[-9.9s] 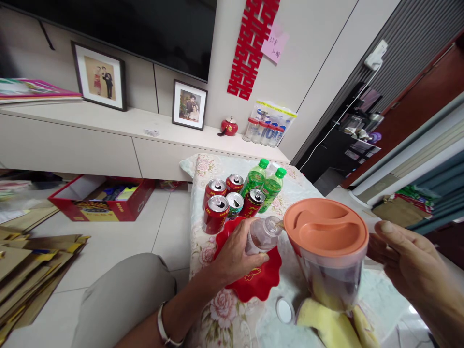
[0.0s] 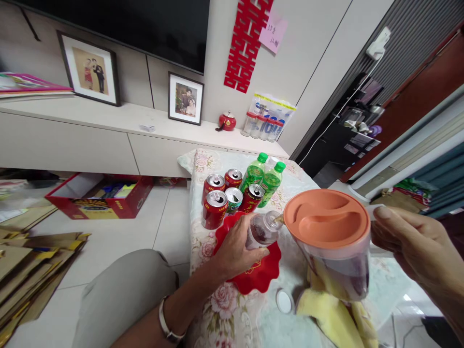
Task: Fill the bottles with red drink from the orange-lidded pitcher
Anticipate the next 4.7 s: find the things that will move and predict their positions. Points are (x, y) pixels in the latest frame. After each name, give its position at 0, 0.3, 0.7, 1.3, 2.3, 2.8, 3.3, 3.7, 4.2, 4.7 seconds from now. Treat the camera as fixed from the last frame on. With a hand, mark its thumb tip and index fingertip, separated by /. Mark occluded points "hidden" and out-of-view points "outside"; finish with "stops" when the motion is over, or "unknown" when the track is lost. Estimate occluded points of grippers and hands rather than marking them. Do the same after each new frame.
orange-lidded pitcher: hidden hidden (324, 233) (315, 216) (327, 220) stops
white bottle cap: (284, 302) (284, 302) (284, 302) (284, 302) (284, 302) (285, 302) (301, 232) (288, 211) stops
left hand: (263, 251)/(261, 217) (263, 251)/(261, 216) (264, 250)/(260, 216) (266, 248)/(261, 216) (274, 253)/(260, 221) (284, 248)/(255, 211) (272, 240)/(250, 215) (269, 242)/(247, 217) (268, 242)/(247, 217) (272, 246)/(251, 215)

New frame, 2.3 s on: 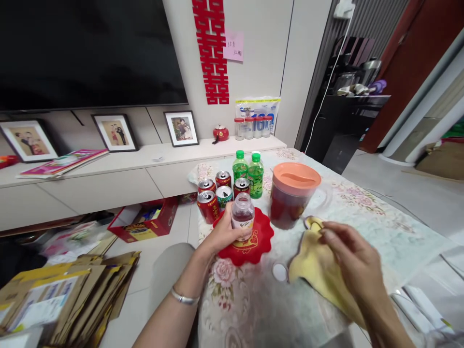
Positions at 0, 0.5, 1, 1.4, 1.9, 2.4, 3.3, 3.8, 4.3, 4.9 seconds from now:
small clear plastic bottle: (243, 217) (243, 215) (244, 215) (244, 216) (244, 216) (245, 217) (242, 206) stops
white bottle cap: (280, 273) (280, 272) (268, 206) (255, 191) (251, 193) (253, 193) (248, 190) (241, 192) stops
left hand: (253, 229)/(243, 207) (260, 223)/(233, 199) (254, 220)/(231, 203) (253, 222)/(231, 206) (253, 223)/(232, 206) (255, 225)/(234, 203) (251, 210)/(236, 192) stops

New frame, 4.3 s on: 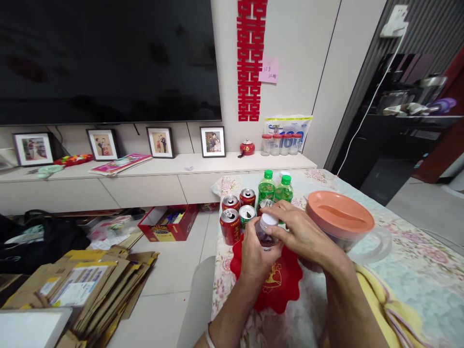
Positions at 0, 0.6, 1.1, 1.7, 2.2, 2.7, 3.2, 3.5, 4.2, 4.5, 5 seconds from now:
right hand: (268, 224)/(259, 219) (269, 226)/(260, 220) (272, 222)/(257, 213) (270, 224)/(259, 218) (269, 229)/(260, 215) (272, 225)/(261, 219) (268, 227)/(262, 216) (278, 226)/(261, 210) (277, 225)/(261, 208) (275, 225)/(264, 203) (274, 225)/(264, 204)

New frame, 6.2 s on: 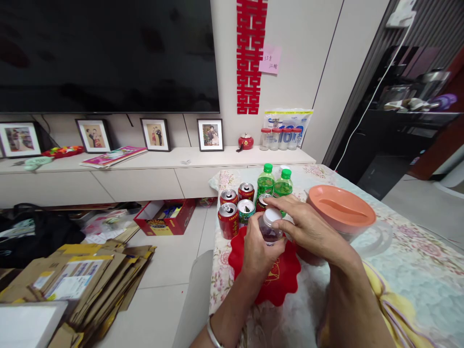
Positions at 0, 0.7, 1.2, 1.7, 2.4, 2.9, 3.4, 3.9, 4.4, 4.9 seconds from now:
small clear plastic bottle: (270, 229) (270, 229) (270, 229) (269, 227) (275, 237) (275, 247) (273, 246) (275, 247) (278, 251) (272, 248)
white bottle cap: (272, 216) (272, 215) (273, 217) (271, 214) (278, 219) (281, 231) (280, 232) (280, 233) (282, 233) (276, 231)
yellow cloth: (389, 307) (389, 307) (389, 307) (389, 307) (403, 347) (350, 327) (319, 318) (305, 308) (299, 322) (302, 324)
left hand: (281, 235)/(267, 215) (280, 235)/(266, 214) (281, 236)/(266, 216) (282, 236)/(266, 216) (287, 247)/(270, 221) (295, 260)/(274, 230) (286, 253)/(274, 232) (286, 258)/(272, 229) (295, 264)/(271, 230) (285, 251)/(272, 230)
right hand: (275, 220)/(260, 202) (268, 226)/(259, 210) (267, 225)/(262, 213) (268, 223)/(264, 212) (340, 323)/(339, 305) (332, 259)/(324, 251) (282, 221)/(280, 224) (294, 219)/(280, 218) (297, 246)/(287, 237) (284, 235)/(279, 226)

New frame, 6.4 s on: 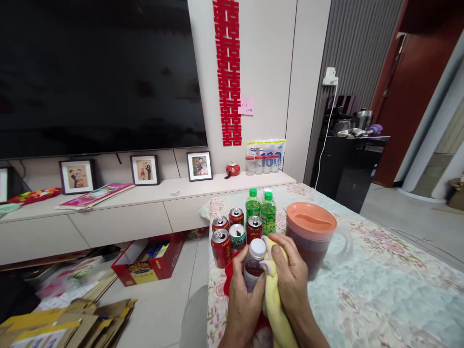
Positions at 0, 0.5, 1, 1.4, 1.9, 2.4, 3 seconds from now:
yellow cloth: (274, 300) (277, 317) (282, 307) (279, 317) (275, 304) (277, 311) (273, 303)
left hand: (262, 270)/(247, 249) (253, 270)/(245, 253) (262, 274)/(251, 252) (257, 269)/(249, 254) (260, 271)/(247, 253) (251, 266)/(246, 253) (258, 265)/(246, 249)
right hand: (275, 245)/(267, 241) (265, 259)/(266, 273) (280, 255)/(274, 250) (268, 256)/(267, 274) (274, 259)/(268, 252) (264, 257)/(260, 274) (271, 259)/(259, 248)

